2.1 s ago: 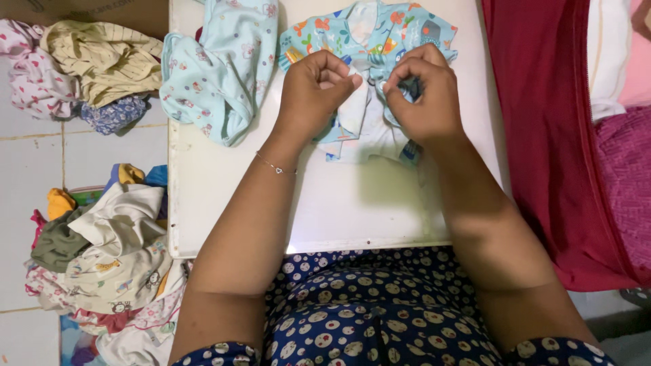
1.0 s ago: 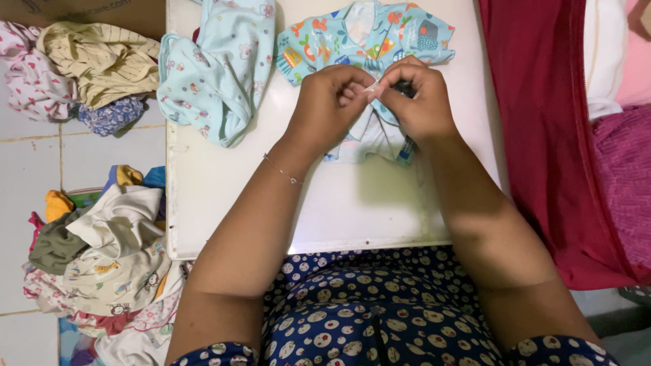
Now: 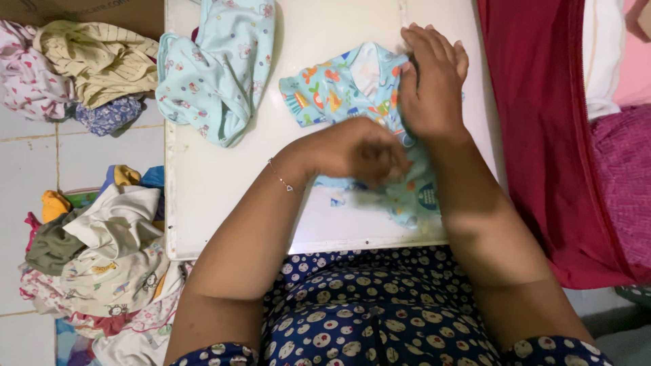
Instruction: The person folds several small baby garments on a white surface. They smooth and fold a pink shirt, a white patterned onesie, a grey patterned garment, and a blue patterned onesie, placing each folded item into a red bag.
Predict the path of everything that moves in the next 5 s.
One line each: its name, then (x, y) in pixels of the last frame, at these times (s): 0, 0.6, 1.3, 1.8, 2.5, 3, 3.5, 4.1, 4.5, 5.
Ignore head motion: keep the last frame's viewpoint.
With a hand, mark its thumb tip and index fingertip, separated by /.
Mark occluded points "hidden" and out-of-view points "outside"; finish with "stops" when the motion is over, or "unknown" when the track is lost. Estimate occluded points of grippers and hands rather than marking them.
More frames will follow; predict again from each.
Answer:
light blue sea-print baby shirt: (376, 127) (376, 131) (372, 98) (449, 78) (360, 143) (370, 138) (371, 127) (365, 124) stops
left hand: (391, 160)/(396, 158) (332, 80)/(327, 69) (313, 39)/(304, 33) (348, 84)/(343, 65) (271, 191)/(271, 174) (344, 136)/(348, 112) (357, 130)/(341, 84) (361, 139)/(338, 82) stops
right hand: (409, 69)/(403, 36) (413, 70)/(414, 61) (463, 28)/(460, 21) outside (396, 63)/(389, 37) (446, 94)/(452, 79) (450, 53)/(455, 45) (425, 88)/(441, 77) (432, 112)/(439, 85) (449, 89)/(452, 80)

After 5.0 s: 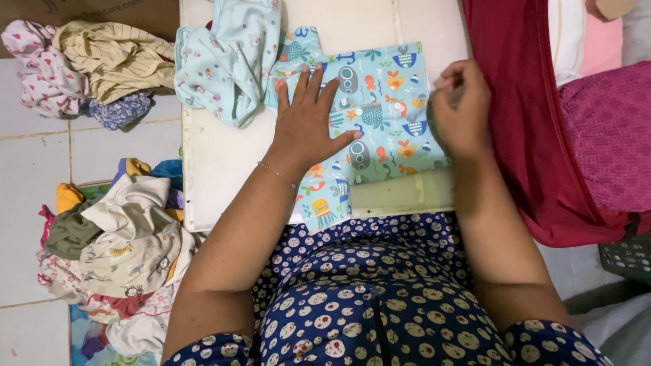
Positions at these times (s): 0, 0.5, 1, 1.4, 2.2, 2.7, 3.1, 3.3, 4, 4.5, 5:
light blue sea-print baby shirt: (360, 118) (358, 114) (353, 114) (352, 114) (342, 122) (343, 122) (346, 122) (347, 119) (349, 126) (350, 120) (360, 139)
left hand: (358, 136)/(334, 80) (358, 151)/(332, 78) (357, 151)/(329, 75) (354, 152)/(326, 76) (304, 218)/(307, 208) (290, 118)/(286, 117) (302, 131)/(290, 105) (336, 155)/(329, 115) (295, 87)/(294, 58) (286, 71)/(290, 62) (301, 166)/(305, 147)
right hand: (442, 86)/(445, 77) (417, 80)/(425, 56) (350, 118)/(356, 74) (388, 125)/(410, 76) (428, 164)/(429, 164) (422, 116)/(424, 116) (401, 127)/(408, 117) (364, 147)/(365, 142) (409, 94)/(406, 83) (411, 84)/(406, 78) (431, 131)/(429, 122)

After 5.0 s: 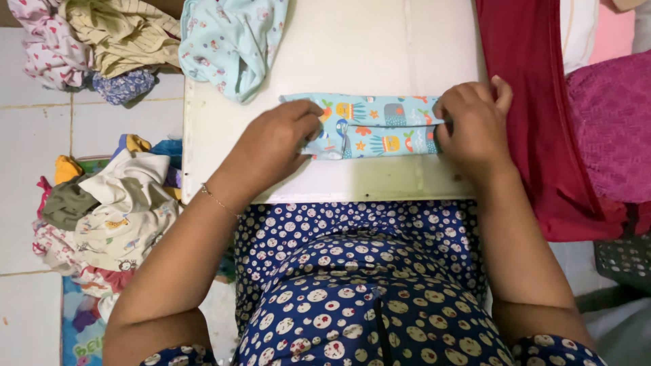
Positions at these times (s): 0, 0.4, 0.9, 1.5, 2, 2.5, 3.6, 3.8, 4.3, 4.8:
light blue sea-print baby shirt: (370, 126) (370, 126) (367, 126) (367, 108) (354, 111) (354, 109) (357, 110) (357, 118) (352, 113) (367, 141)
left hand: (308, 150)/(313, 131) (320, 154)/(324, 142) (326, 177)/(323, 140) (353, 230)/(371, 179) (343, 198)/(356, 180) (339, 143)/(330, 138) (340, 146)/(337, 124) (341, 135)/(334, 121) (333, 151)/(337, 122) (344, 131)/(337, 125)
right hand: (443, 123)/(442, 113) (378, 142)/(375, 105) (433, 118)/(434, 91) (395, 60)/(397, 17) (381, 215)/(375, 160) (378, 157)/(380, 153) (379, 145)/(383, 126) (383, 140)/(389, 122) (379, 148)/(372, 125) (396, 133)/(398, 122)

